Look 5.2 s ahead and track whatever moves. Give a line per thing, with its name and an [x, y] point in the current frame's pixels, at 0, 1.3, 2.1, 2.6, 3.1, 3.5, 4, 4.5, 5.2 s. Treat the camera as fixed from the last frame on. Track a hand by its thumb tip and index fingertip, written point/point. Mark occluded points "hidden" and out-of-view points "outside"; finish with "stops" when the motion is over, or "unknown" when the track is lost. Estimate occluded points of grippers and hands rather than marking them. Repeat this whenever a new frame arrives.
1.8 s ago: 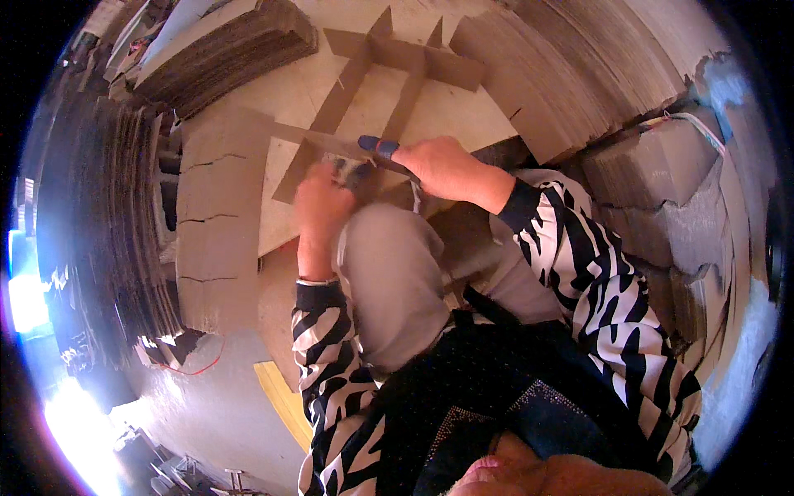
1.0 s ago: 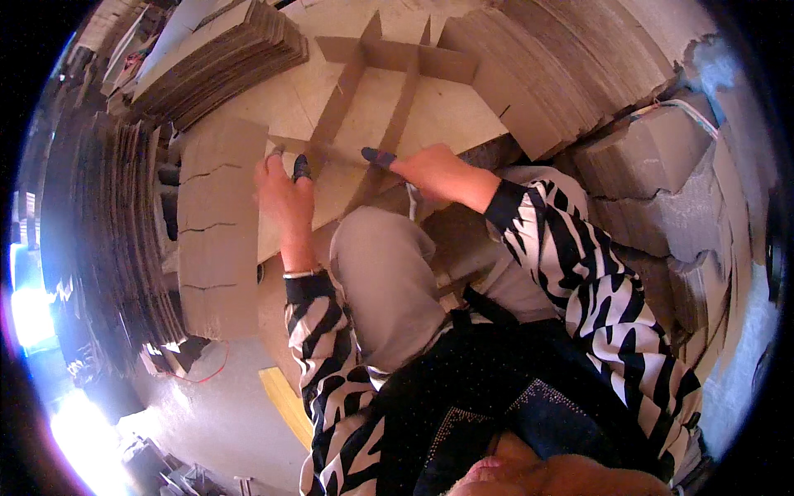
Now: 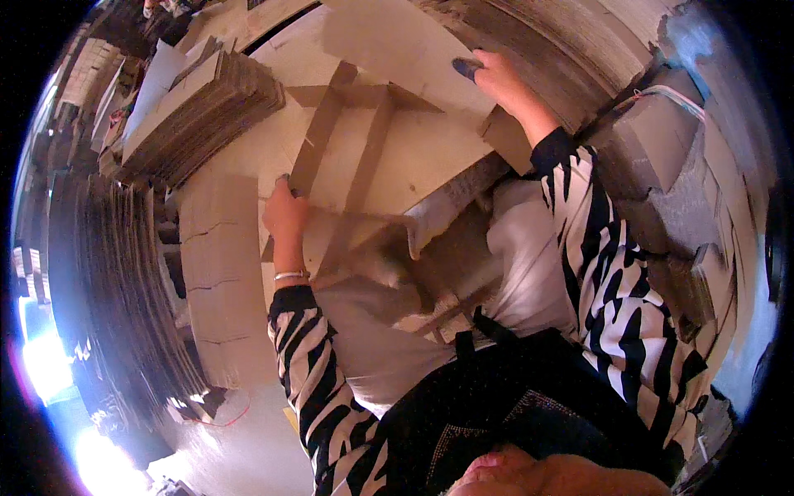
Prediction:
cardboard divider grid: [344, 155] [326, 154] [204, 170] [47, 280] [61, 323] hidden hidden hidden hidden
short slotted cardboard strip: [333, 218] [314, 219] hidden hidden hidden hidden hidden hidden hidden
short slotted cardboard strip: [403, 52] [336, 152] hidden hidden hidden hidden hidden hidden hidden
short slotted cardboard strip: hidden [415, 69] [460, 73] [459, 37] [399, 28] stops
thick stack of long slotted cardboard strips: [248, 285] [248, 285] [248, 285] [248, 285] [248, 285] [248, 285] [190, 319] [253, 288] [283, 257]
thin stack of long slotted cardboard strips: [208, 283] [208, 283] [208, 283] [208, 283] [208, 283] [208, 283] [161, 333] [215, 329] [231, 298]
left hand: [294, 195]/[286, 179] [258, 211]/[244, 205] [223, 260]/[211, 222] [74, 343]/[61, 322] [91, 365]/[76, 349] [244, 419]/[246, 410] [221, 389]/[219, 370] [228, 333]/[234, 327] [260, 279]/[217, 277]
right hand: [467, 63]/[470, 58] [411, 123]/[401, 111] [487, 100]/[483, 77] [531, 69]/[534, 56] [408, 101]/[397, 82] [329, 200]/[322, 194] [247, 244]/[269, 243] [253, 243]/[265, 216] [263, 245]/[268, 206]

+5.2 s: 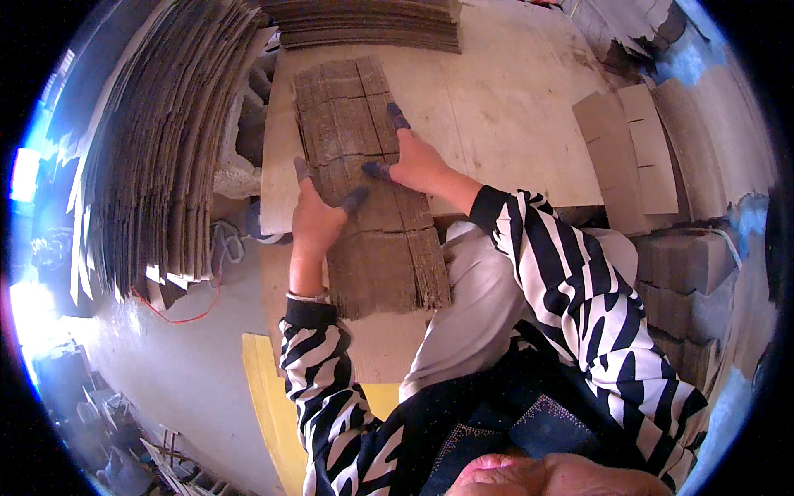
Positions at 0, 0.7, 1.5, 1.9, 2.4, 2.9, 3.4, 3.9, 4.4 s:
thick stack of long slotted cardboard strips: [385, 186] [388, 180] [395, 179] [402, 176] [419, 171] [419, 163] [409, 150] [453, 129] [487, 62]
thin stack of long slotted cardboard strips: [335, 192] [323, 183] [321, 174] [322, 170] [297, 165] [308, 176] [301, 181] stops
left hand: [360, 192]/[308, 166] [343, 197]/[307, 176] [348, 196]/[319, 175] [345, 194]/[312, 175] [322, 189]/[302, 160] [350, 195]/[333, 175] [372, 271]/[368, 249] [400, 204]/[409, 182] [424, 89]/[436, 87]
right hand: [380, 165]/[397, 136] [376, 158]/[396, 124] [366, 163]/[372, 128] [384, 155]/[397, 122] [417, 128]/[443, 103] [440, 127]/[468, 107] [415, 136]/[458, 101] [514, 118]/[531, 105] [595, 225]/[582, 200]

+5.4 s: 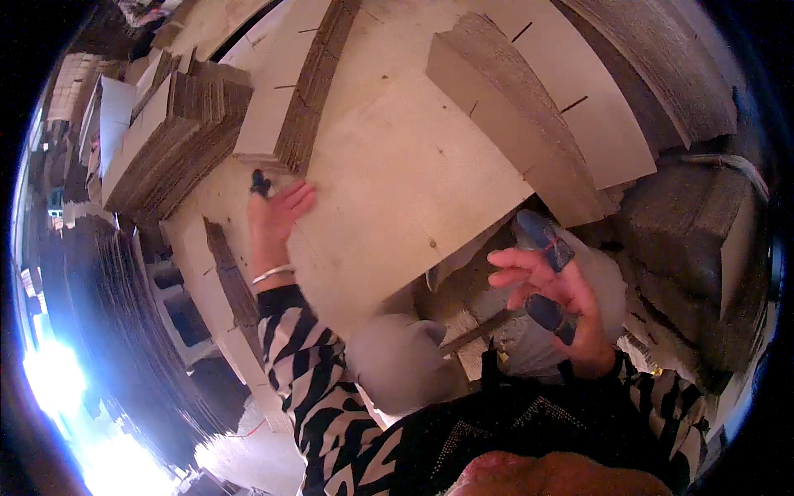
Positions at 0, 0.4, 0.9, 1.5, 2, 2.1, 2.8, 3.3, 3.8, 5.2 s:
short slotted cardboard strip: [573, 77] [573, 77] [557, 66] [390, 160] [370, 184] [357, 186] [273, 213] [327, 198] [346, 201] [337, 185]
thick stack of long slotted cardboard strips: [298, 77] [293, 64] [283, 107] stops
long slotted cardboard strip: hidden hidden hidden [239, 296] [240, 295] [244, 295] [341, 276] [371, 251] [416, 264] [401, 241]
left hand: [257, 172]/[279, 177] [258, 174]/[284, 170] [316, 318]/[315, 296] [242, 272]/[236, 272] [232, 286]/[225, 282] [243, 279]/[236, 273] [352, 253]/[346, 243] [366, 241]/[361, 235] [411, 275]/[407, 265] [302, 243]/[300, 224]
right hand: [568, 265]/[515, 246] [578, 262]/[512, 262] [615, 121]/[625, 104] [477, 199]/[462, 186] [456, 223]/[440, 212] [452, 224]/[435, 214] [418, 236]/[390, 228] [439, 218]/[415, 210] [433, 219]/[422, 208] [430, 199]/[410, 192]

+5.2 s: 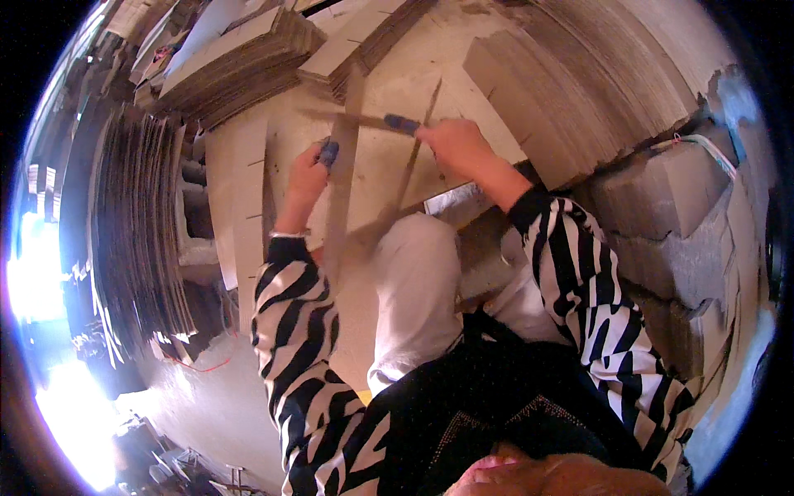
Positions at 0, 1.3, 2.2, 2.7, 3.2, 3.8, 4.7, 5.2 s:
short slotted cardboard strip: [370, 122] [416, 87] [404, 95] [410, 99] [408, 98] [408, 94] [422, 89] [425, 91]
long slotted cardboard strip: [407, 176] [413, 155] [389, 167] [400, 168] [397, 166] [401, 159] [402, 171] [396, 168]
long slotted cardboard strip: [341, 167] [354, 177] [326, 167] [336, 166] [334, 166] [339, 160] [347, 153] [337, 146]
short slotted cardboard strip: hidden [379, 157] [342, 180] [346, 194] [335, 196] [341, 193] [350, 189] [343, 187]
left hand: [330, 156]/[331, 146] [338, 207]/[339, 200] [350, 236]/[345, 229] [355, 246]/[354, 238] [362, 246]/[360, 238] [375, 239]/[370, 228] [313, 200]/[309, 197] [311, 198]/[308, 195]
right hand: [437, 147]/[423, 138] [457, 189]/[465, 174] [414, 177]/[398, 158] [428, 212]/[409, 202] [430, 217]/[411, 209] [428, 218]/[411, 210] [437, 219]/[425, 213] [429, 224]/[417, 215]

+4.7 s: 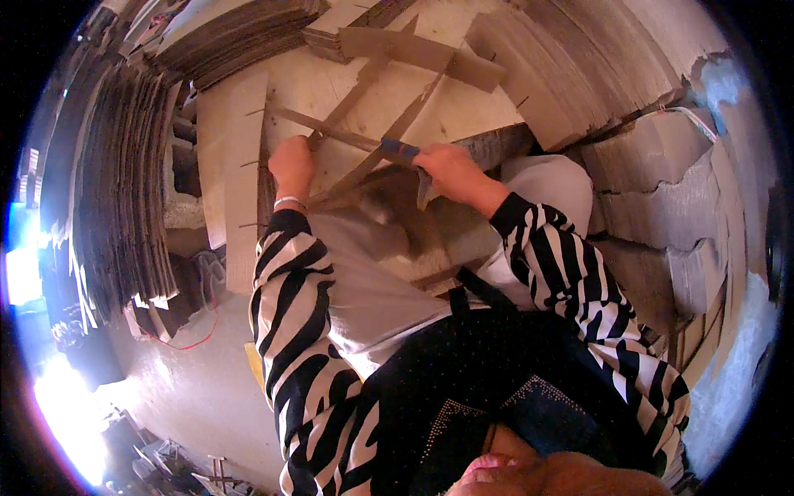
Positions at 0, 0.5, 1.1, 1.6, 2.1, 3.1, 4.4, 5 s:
long slotted cardboard strip: [397, 129] [391, 126] [404, 124] [426, 113] [417, 125] [397, 132] hidden hidden
long slotted cardboard strip: [344, 109] [335, 101] [352, 96] [358, 98] [363, 98] [345, 101] hidden hidden
short slotted cardboard strip: [347, 138] [341, 136] [348, 131] [337, 131] [359, 144] [353, 158] hidden hidden
short slotted cardboard strip: hidden hidden hidden hidden [509, 65] [405, 74] hidden hidden
cardboard divider grid: hidden hidden hidden hidden hidden hidden [438, 79] [455, 71]
left hand: [306, 153]/[302, 150] [304, 151]/[302, 149] [309, 145]/[307, 142] [316, 152]/[314, 142] [308, 140]/[296, 120] [334, 128]/[325, 114] [419, 171]/[403, 147] [405, 153]/[410, 108]
right hand: [431, 171]/[420, 165] [423, 176]/[412, 166] [427, 171]/[417, 162] [372, 151]/[363, 140] [476, 97]/[480, 83] [467, 95]/[464, 81] [424, 141]/[406, 131] [457, 75]/[449, 75]

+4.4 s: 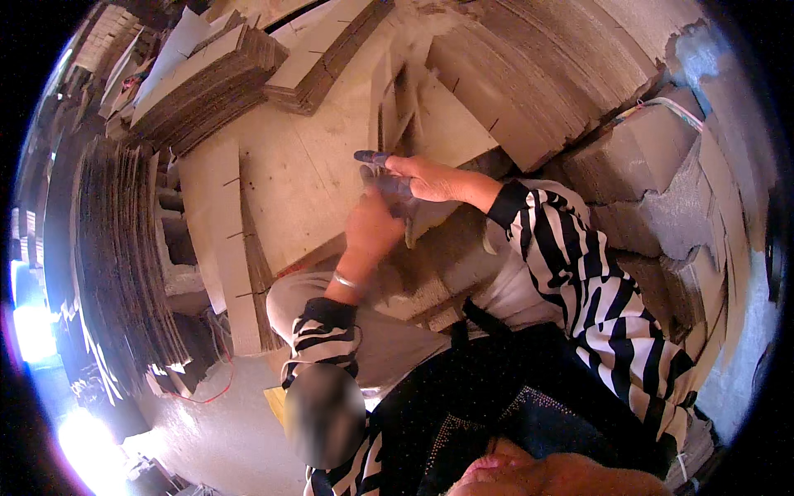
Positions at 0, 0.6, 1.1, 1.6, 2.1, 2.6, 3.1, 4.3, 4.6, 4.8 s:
cardboard divider grid: [392, 136] [409, 121] [128, 211] [194, 272] stops
short slotted cardboard strip: hidden hidden hidden [461, 90] [472, 91] [420, 104] [296, 149] [328, 145] [317, 151] [294, 157]
long slotted cardboard strip: hidden hidden hidden hidden [221, 232] [236, 200] [332, 205] [370, 178] [362, 194] [351, 210]
long slotted cardboard strip: hidden hidden hidden hidden hidden hidden hidden [225, 242] [232, 235] [250, 219]
left hand: [396, 216]/[377, 193] [379, 201]/[376, 155] [173, 254]/[157, 221] [221, 301]/[214, 284] [226, 218]/[219, 223] [236, 208]/[230, 204] [340, 189]/[341, 186] [264, 194]/[251, 195] [244, 215]/[237, 210] [252, 210]/[251, 204]
right hand: [396, 187]/[377, 179] [418, 109]/[411, 108] [435, 84]/[412, 82] [439, 110]/[426, 106] [536, 116]/[543, 106] [468, 132]/[464, 124] [401, 165]/[379, 156] [406, 156]/[395, 149] [395, 166]/[376, 157] [375, 173]/[351, 167]

